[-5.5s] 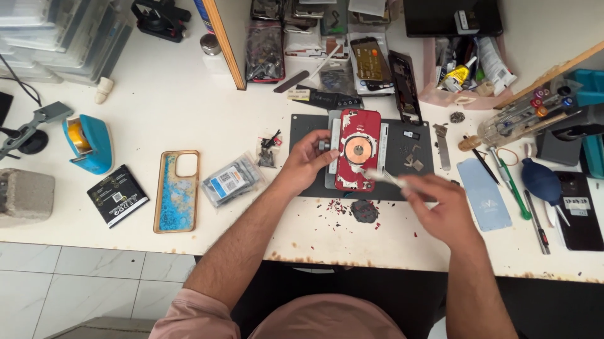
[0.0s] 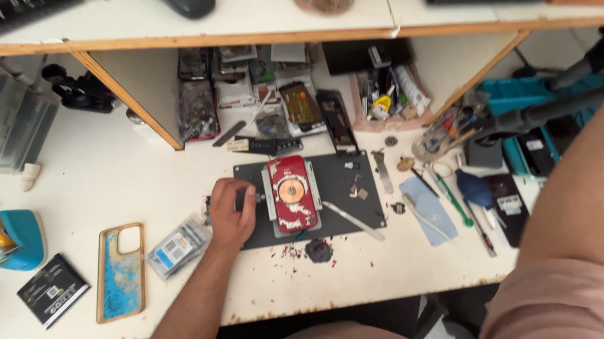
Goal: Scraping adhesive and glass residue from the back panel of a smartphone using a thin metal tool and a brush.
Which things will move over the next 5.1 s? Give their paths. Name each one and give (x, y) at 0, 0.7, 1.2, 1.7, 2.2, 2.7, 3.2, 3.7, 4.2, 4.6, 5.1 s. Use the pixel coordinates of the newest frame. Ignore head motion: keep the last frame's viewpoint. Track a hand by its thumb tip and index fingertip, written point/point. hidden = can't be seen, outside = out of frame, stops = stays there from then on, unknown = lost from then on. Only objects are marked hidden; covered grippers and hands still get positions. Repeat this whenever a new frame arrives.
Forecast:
thin metal scraping tool: (354, 220) (348, 221) (350, 215) (334, 201) (322, 173) (308, 162) (323, 158) (338, 207) (337, 205) (334, 206) (332, 211)
left hand: (250, 186)/(251, 185) (257, 191)/(261, 182) (264, 190)/(267, 181) (266, 188)/(270, 180) (263, 195)/(262, 195) (257, 211)/(270, 219) (260, 201)/(269, 214) (273, 229)/(271, 191) (274, 233)/(266, 180) (272, 228)/(266, 179) (281, 178)/(279, 186)
right hand: (498, 78)/(505, 52) (363, 233)/(361, 221) (367, 231)/(364, 221) (329, 207)/(329, 206) (321, 186)/(317, 186) (306, 174)/(304, 173) (322, 164)/(322, 159) (344, 214)/(343, 204) (342, 210)/(344, 202) (337, 213)/(341, 210) (313, 223)/(327, 231)

